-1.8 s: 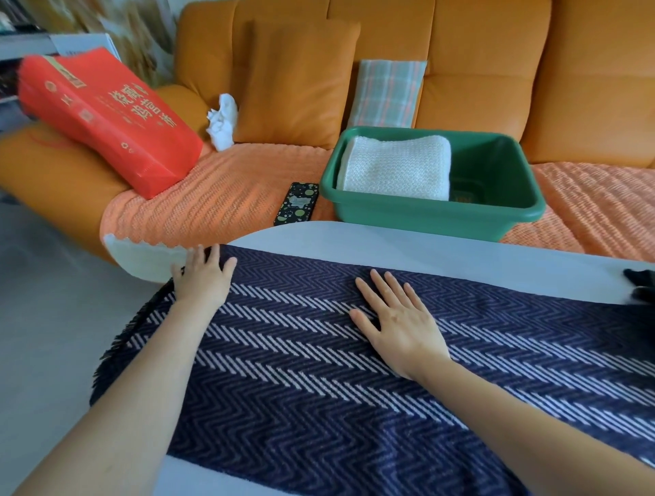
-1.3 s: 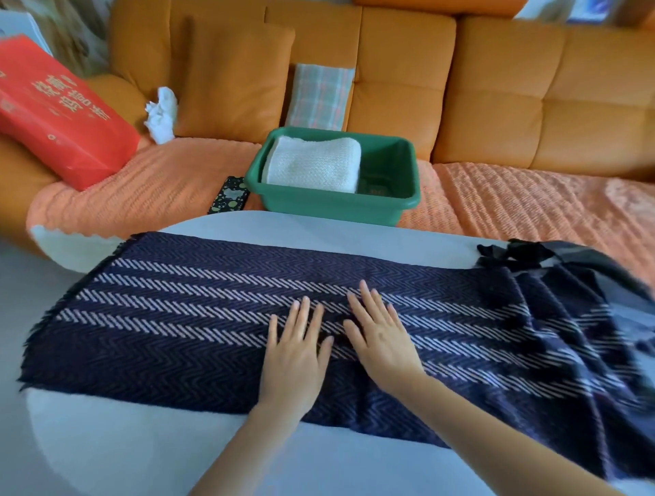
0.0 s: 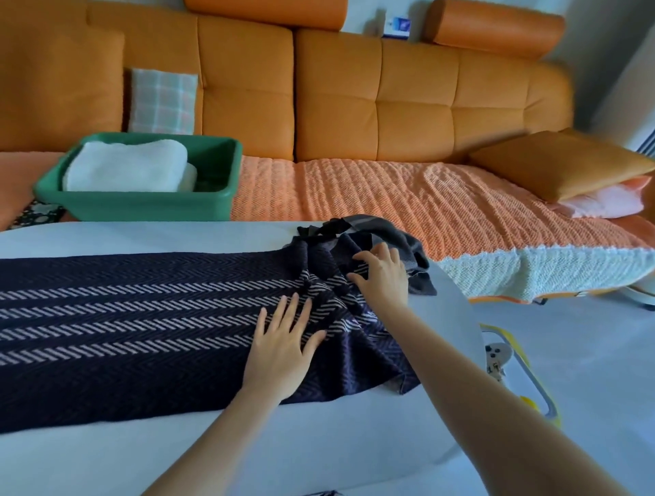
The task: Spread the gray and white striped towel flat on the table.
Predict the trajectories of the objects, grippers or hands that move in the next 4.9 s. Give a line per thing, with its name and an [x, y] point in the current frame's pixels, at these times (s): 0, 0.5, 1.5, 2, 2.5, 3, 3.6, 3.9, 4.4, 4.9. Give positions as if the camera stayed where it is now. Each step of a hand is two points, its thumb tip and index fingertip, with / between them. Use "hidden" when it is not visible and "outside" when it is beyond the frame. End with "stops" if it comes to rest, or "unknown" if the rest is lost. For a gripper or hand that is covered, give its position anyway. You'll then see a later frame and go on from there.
navy towel with white stripes: [164, 332] [163, 330] [169, 332] [173, 331] [185, 332] [188, 332] [184, 332] [183, 331] [182, 331] [187, 330]
right hand: [349, 270]/[359, 252] [411, 250]/[403, 260] [389, 232]/[396, 234] [397, 362]/[396, 348] [451, 364]/[451, 366] [436, 334]/[445, 337] [384, 240]/[387, 237] [394, 249]/[386, 238] [398, 235]/[408, 227] [396, 233]/[406, 239]

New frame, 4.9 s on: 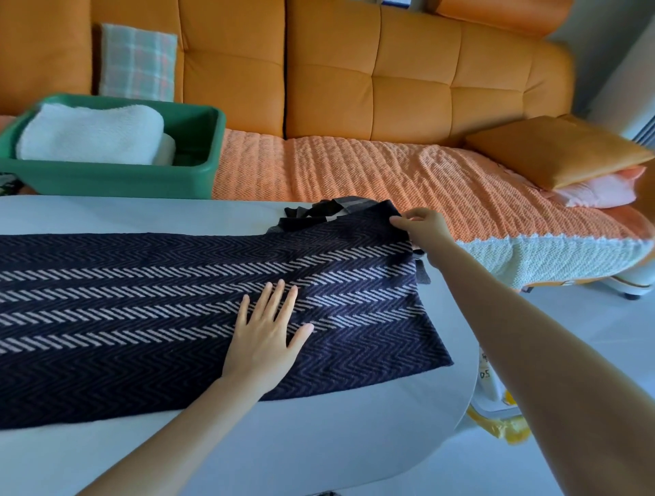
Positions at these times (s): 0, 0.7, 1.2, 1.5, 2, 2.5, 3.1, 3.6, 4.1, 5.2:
navy towel with white stripes: [159, 320] [146, 319] [6, 320] outside outside outside outside outside outside outside
left hand: [311, 321]/[293, 280] [308, 291]/[303, 292] [144, 294]/[133, 327] outside outside outside outside outside outside [78, 354]/[88, 346]
right hand: [391, 218]/[401, 224] [298, 219]/[305, 217] [169, 188]/[174, 187] [16, 181]/[26, 177] outside/[16, 221] outside outside outside outside [107, 262]/[123, 271]

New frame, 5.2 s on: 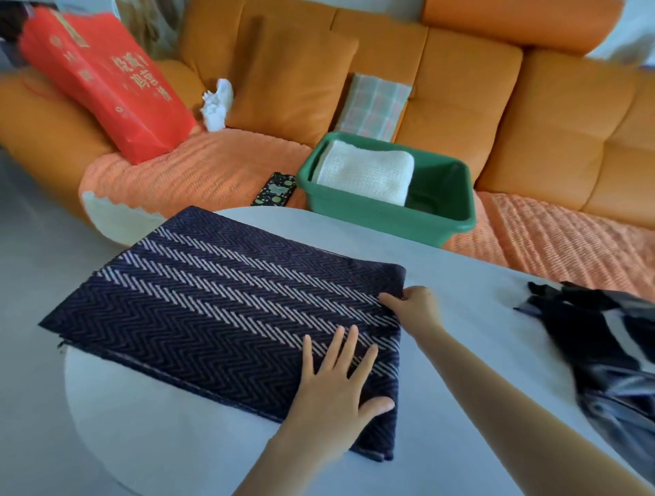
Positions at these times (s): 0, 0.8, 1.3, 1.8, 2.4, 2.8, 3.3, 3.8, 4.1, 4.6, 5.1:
navy towel with white stripes: [256, 312] [317, 333] [317, 330] [269, 320] [247, 321] [251, 314] [254, 315] [265, 321] [294, 351] [306, 345] [316, 297]
left hand: [387, 390]/[362, 372] [456, 409]/[451, 419] [441, 376]/[442, 377] [203, 274]/[207, 266] [155, 292]/[149, 281] [224, 324]/[224, 277] [224, 347]/[230, 298] [212, 410]/[232, 350] [246, 467]/[256, 403] [240, 408]/[248, 384] [271, 260]/[245, 233]
right hand: [380, 295]/[402, 311] [476, 336]/[483, 343] [469, 301]/[475, 310] [303, 206]/[309, 215] [253, 222]/[254, 243] [254, 258]/[263, 234] [266, 413]/[254, 349] [328, 394]/[309, 381] [381, 404]/[365, 391] [398, 386]/[393, 395] [366, 271]/[384, 262]

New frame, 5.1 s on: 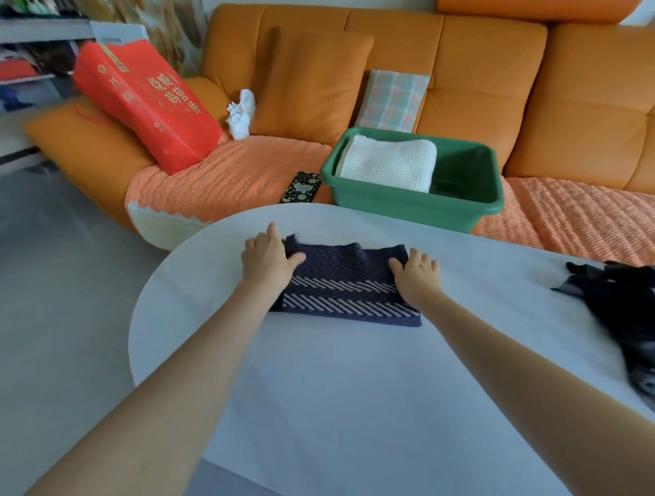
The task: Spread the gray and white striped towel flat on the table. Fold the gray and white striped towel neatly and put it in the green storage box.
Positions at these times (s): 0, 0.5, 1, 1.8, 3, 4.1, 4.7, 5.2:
navy towel with white stripes: [346, 284] [347, 292] [343, 311] [372, 296] [449, 188] stops
gray plaid towel: [622, 312] [622, 312] [622, 312] [622, 312] [622, 312] [654, 341] [598, 341] [578, 344]
left hand: [301, 251]/[275, 226] [299, 278]/[294, 256] [336, 315]/[291, 291] [348, 285]/[329, 244] [440, 183]/[435, 169] [549, 349]/[565, 345] [487, 354]/[485, 345] [423, 334]/[422, 341]
right hand: [393, 257]/[411, 249] [381, 273]/[386, 262] [365, 299]/[390, 298] [419, 282]/[412, 252] [467, 196]/[468, 185] [640, 376]/[644, 360] [595, 396]/[605, 376] [595, 397]/[595, 390]

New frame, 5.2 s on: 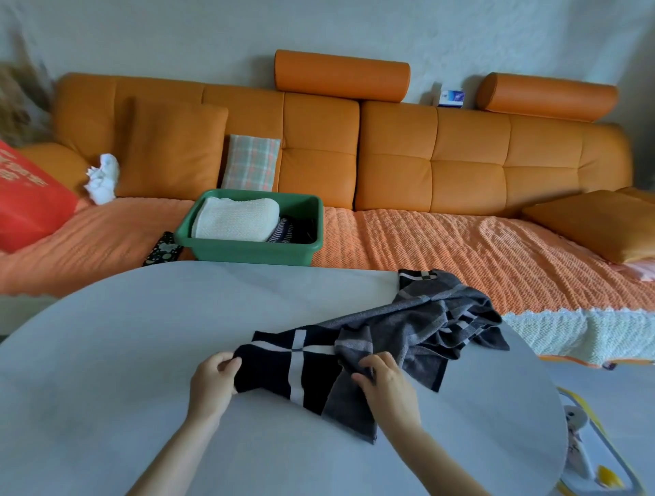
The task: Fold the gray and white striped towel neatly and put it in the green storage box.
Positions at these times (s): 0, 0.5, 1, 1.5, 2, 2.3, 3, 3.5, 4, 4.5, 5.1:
gray plaid towel: [394, 332] [374, 344] [368, 342] [355, 334] [264, 337] [228, 322] [177, 347] [163, 346] [174, 322] [198, 316] [204, 325]
left hand: [242, 356]/[244, 361] [244, 358]/[243, 375] [216, 404]/[206, 426] [141, 424]/[135, 428] [9, 406]/[4, 418] outside outside outside [61, 360]/[59, 345] [105, 347]/[103, 348] [128, 366]/[133, 360]
right hand: [356, 368]/[361, 363] [278, 441]/[275, 439] [293, 390]/[281, 386] [246, 344]/[253, 321] [168, 298]/[177, 296] [126, 268]/[127, 266] [65, 307]/[98, 305] [115, 287]/[96, 284] [102, 331]/[103, 326] [169, 332]/[169, 339] [174, 367]/[182, 354]

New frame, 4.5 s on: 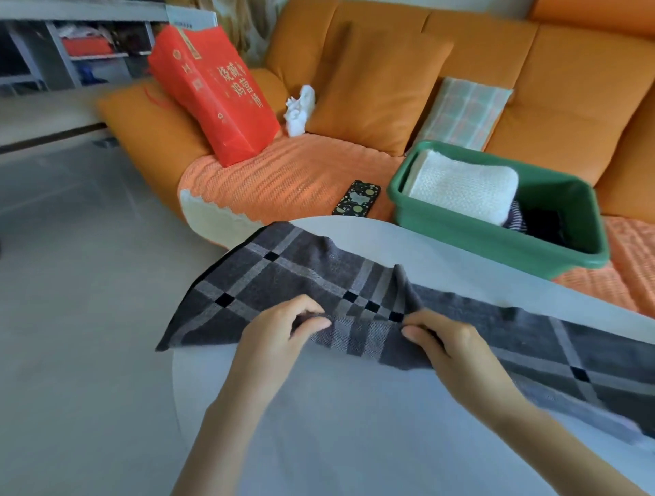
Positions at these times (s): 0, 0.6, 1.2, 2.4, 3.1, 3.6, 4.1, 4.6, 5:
gray plaid towel: [450, 322] [441, 331] [495, 385] [499, 387] [437, 374] [489, 372] [512, 365] [535, 387] [548, 394]
left hand: [329, 316]/[326, 316] [344, 349]/[344, 339] [345, 367]/[351, 376] [407, 371]/[372, 342] [367, 358]/[336, 335] [510, 430]/[488, 383] [562, 470]/[560, 460] [552, 437]/[566, 420] [586, 481]/[577, 475]
right hand: [404, 327]/[401, 337] [396, 375]/[399, 356] [428, 451]/[419, 454] [390, 309]/[382, 279] [331, 267]/[331, 241] [560, 347]/[548, 332] outside outside outside

